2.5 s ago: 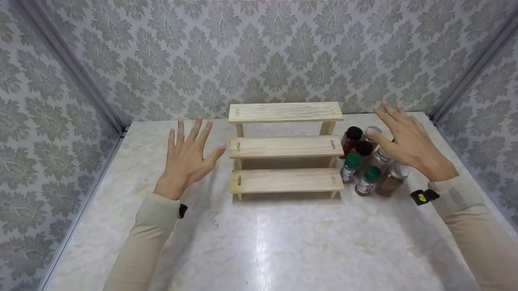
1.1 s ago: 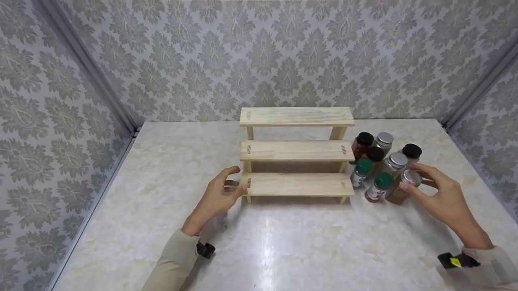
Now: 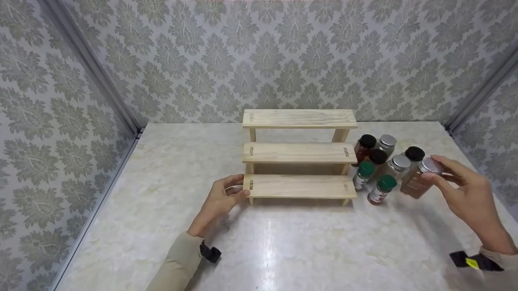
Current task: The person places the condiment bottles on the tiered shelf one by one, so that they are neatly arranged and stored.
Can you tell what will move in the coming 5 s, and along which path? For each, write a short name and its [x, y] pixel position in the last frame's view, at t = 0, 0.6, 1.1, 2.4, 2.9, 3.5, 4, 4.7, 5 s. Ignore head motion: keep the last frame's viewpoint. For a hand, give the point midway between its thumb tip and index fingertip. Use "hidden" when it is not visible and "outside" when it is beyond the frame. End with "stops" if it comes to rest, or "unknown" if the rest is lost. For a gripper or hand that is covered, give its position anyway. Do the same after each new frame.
silver-capped jar of brown spice: [421, 178] [397, 147] [355, 124] [274, 99] [266, 102] stops
right hand: [422, 164] [400, 134] [356, 108] [266, 83] [257, 86] [262, 81] [307, 84] [364, 128] [379, 149]

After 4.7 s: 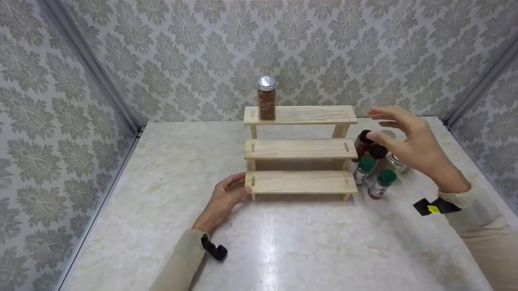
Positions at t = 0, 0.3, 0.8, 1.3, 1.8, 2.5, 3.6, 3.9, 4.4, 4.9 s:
green-capped bottle of red spice: [382, 184] [382, 184] [382, 184] [381, 182] [381, 180] [382, 165] [334, 125] [319, 116] [300, 104] [288, 99]
right hand: [364, 123] [379, 144] [381, 169] [381, 175] [383, 170] [384, 156] [333, 112] [316, 102] [293, 90] [282, 85]

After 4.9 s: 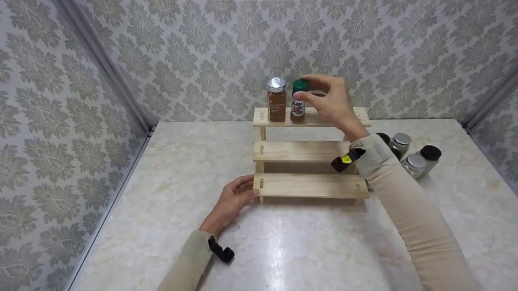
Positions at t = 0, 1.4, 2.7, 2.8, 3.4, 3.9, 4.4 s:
black-capped jar of grey-green spice: [427, 160] [427, 160] [427, 160] [427, 160] [427, 163] [430, 157] [444, 143]
right hand: [293, 86] [344, 94] [423, 146] [421, 147] [420, 152] [424, 146] [440, 129]

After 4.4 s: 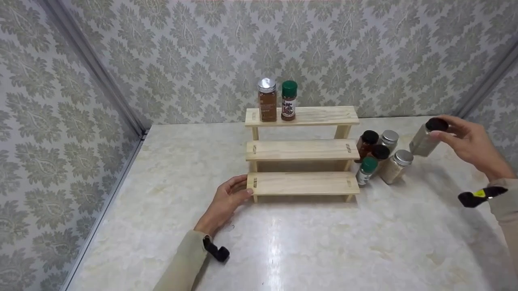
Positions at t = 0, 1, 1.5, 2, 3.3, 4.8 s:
black-capped jar of grey-green spice: [427, 137] [394, 94] [356, 89] [333, 93] [319, 99] [320, 99]
right hand: [426, 125] [391, 78] [351, 73] [327, 78] [317, 81] [393, 140]

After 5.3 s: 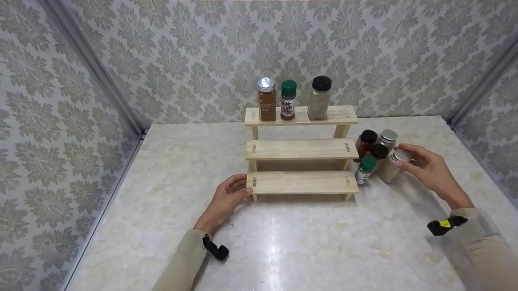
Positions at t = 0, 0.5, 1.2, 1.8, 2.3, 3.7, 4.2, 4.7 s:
silver-capped jar of beige spice: [393, 167] [394, 167] [396, 167] [413, 151] [410, 128] [345, 97] [340, 96] [340, 97]
right hand: [392, 153] [394, 155] [393, 157] [412, 140] [408, 112] [338, 81] stops

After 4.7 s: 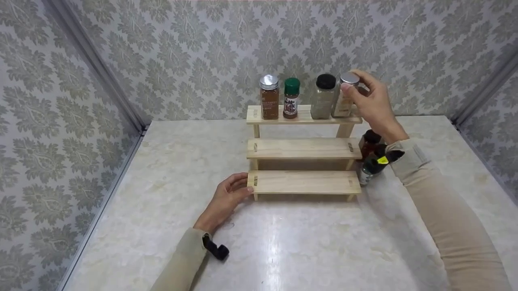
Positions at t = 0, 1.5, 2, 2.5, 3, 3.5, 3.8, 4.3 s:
green-capped bottle of pale seasoning: [367, 171] [367, 171] [367, 171] [368, 172] [367, 173] [367, 173] [370, 172] [377, 166]
right hand: [339, 79] [371, 150] [368, 159] [368, 161] [367, 165] [366, 165] [369, 163] [377, 156]

